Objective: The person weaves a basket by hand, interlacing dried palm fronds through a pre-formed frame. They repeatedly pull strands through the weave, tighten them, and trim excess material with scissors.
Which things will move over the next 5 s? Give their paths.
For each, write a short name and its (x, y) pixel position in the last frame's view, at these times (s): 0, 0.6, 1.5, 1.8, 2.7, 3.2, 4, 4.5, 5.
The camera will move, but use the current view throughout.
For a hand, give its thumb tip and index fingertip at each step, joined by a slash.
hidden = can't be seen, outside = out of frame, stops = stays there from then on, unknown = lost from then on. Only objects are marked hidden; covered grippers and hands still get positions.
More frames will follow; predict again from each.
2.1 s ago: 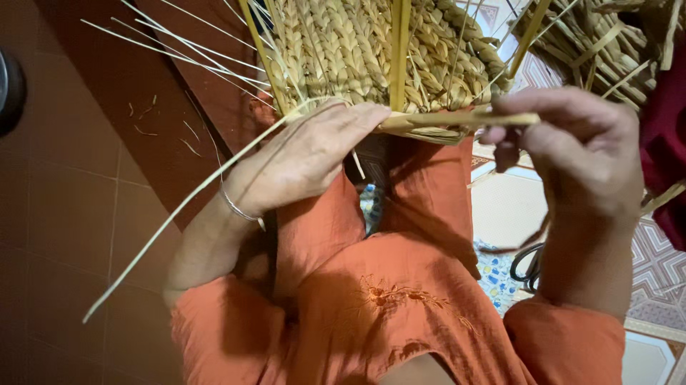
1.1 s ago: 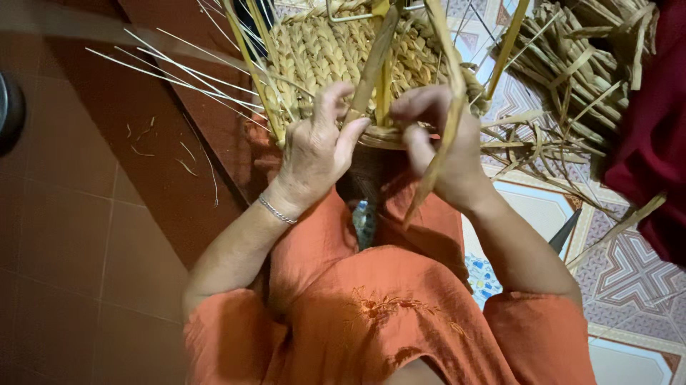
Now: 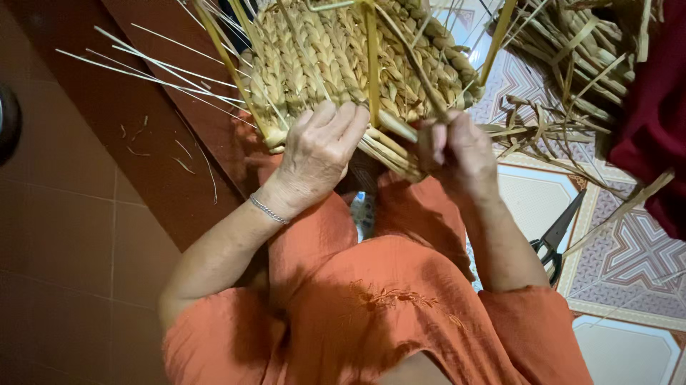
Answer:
woven basket with yellow frame: (354, 70) (364, 64) (359, 60) (354, 55) stops
long dried weaving frond: (423, 80) (442, 87) (527, 130) (488, 116) (491, 101) (489, 128) (463, 149) (450, 156) (568, 98)
short tapered dried frond: (388, 152) (394, 152) (430, 135) (418, 128) (448, 141) (414, 137) (416, 116) (451, 117) (443, 130)
left hand: (350, 123)/(358, 113) (356, 130)/(363, 108) (373, 131)/(382, 98) (379, 130)/(386, 92) (403, 120)/(408, 84) (388, 132)/(379, 124) (395, 100)/(379, 58) (398, 94)/(405, 83) (400, 122)/(426, 98)
right hand: (459, 117)/(439, 147) (489, 131)/(467, 138) (521, 195)/(555, 195) (435, 129)/(442, 117) (444, 106)/(454, 96) (410, 102)/(441, 93) (423, 126)/(440, 121) (421, 160)/(430, 137) (436, 90)/(436, 71)

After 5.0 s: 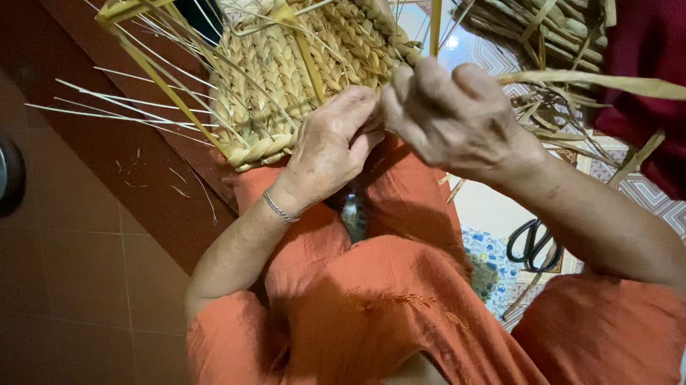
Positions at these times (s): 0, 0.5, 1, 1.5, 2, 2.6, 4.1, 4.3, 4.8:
woven basket with yellow frame: (305, 75) (304, 76) (314, 77) (309, 76) (312, 77) (310, 83) (308, 86) (310, 88) (309, 80)
long dried weaving frond: (514, 78) (449, 106) (502, 84) (429, 131) (454, 115) (443, 102) (520, 69) (497, 62) (469, 98)
short tapered dried frond: (410, 126) (406, 139) (401, 135) (397, 131) (392, 128) (393, 144) (434, 140) (436, 142) (411, 131)
left hand: (366, 126)/(384, 99) (384, 137)/(378, 116) (371, 139)/(371, 133) (373, 90)/(365, 77) (366, 101)/(368, 84) (394, 104)/(388, 95) (410, 133)/(402, 123) (410, 129)/(406, 118) (395, 102)/(387, 100)
right hand: (386, 92)/(379, 75) (408, 126)/(421, 125) (374, 103)/(412, 100) (386, 114)/(390, 139) (408, 96)/(416, 99) (403, 114)/(394, 100) (445, 89)/(465, 74) (456, 84)/(472, 60) (404, 103)/(432, 100)

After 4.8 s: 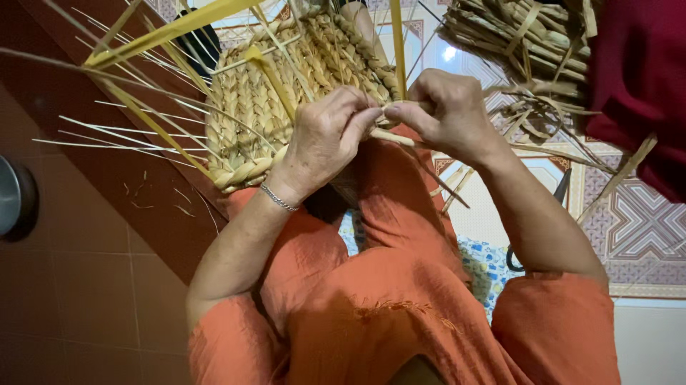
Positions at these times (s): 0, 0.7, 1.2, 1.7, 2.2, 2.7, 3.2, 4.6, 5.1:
woven basket with yellow frame: (295, 94) (264, 90) (266, 90) (268, 91) (272, 95) (248, 96) (239, 106) (224, 124) (225, 124)
long dried weaving frond: (450, 104) (428, 126) (426, 117) (417, 107) (422, 108) (411, 124) (417, 124) (431, 101) (431, 101)
short tapered dried frond: (394, 138) (369, 158) (372, 158) (372, 149) (365, 148) (349, 169) (349, 180) (332, 195) (332, 195)
thin pale binding strip: hidden (339, 86) (341, 93) (339, 93) (337, 94) (335, 95) (344, 84) (349, 99) (354, 104)
left hand: (377, 111)/(370, 109) (344, 99)/(333, 96) (349, 107)/(347, 107) (338, 107)/(339, 82) (336, 128)/(325, 103) (330, 106)/(333, 90) (338, 116)/(341, 108) (346, 103)/(334, 101) (356, 112)/(339, 110)
right hand: (389, 111)/(416, 107) (368, 124)/(384, 130) (377, 123)/(387, 119) (409, 149)/(401, 142) (398, 148)/(394, 137) (384, 115)/(379, 109) (356, 69)/(351, 62) (354, 88)/(363, 90) (360, 90)/(359, 94)

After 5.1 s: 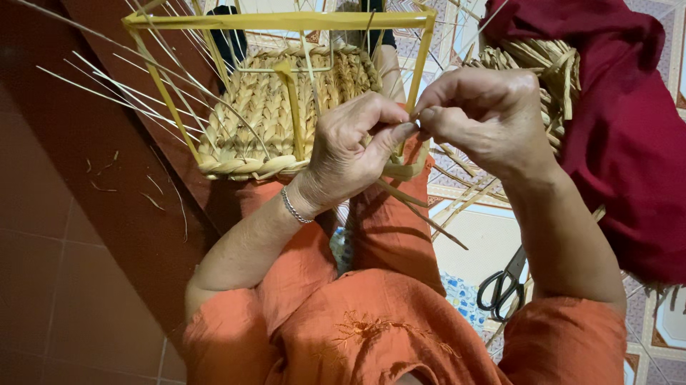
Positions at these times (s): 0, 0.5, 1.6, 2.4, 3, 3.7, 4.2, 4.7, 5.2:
woven basket with yellow frame: (298, 107) (304, 105) (321, 89) (347, 110) (373, 107) (358, 104) (357, 107) stops
black scissors: (509, 278) (509, 278) (509, 278) (509, 278) (535, 250) (572, 235) (465, 215) (459, 213) (457, 212)
short tapered dried frond: (404, 195) (404, 195) (404, 195) (419, 179) (431, 175) stops
thin pale binding strip: (415, 120) (422, 118) (392, 149) (397, 155) (409, 146) (376, 192) (361, 187) stops
left hand: (414, 127)/(401, 121) (419, 127)/(408, 119) (294, 96)/(289, 89) (377, 147)/(375, 144) (413, 161)/(408, 147) (391, 169)/(393, 162) (390, 169)/(384, 162) stops
right hand: (425, 109)/(422, 112) (436, 108)/(430, 115) (502, 139)/(497, 141) (509, 175)/(501, 165) (515, 258)/(524, 262) (558, 263)/(538, 251) (458, 250)/(432, 244) (452, 251)/(436, 243) (453, 253)/(436, 231)

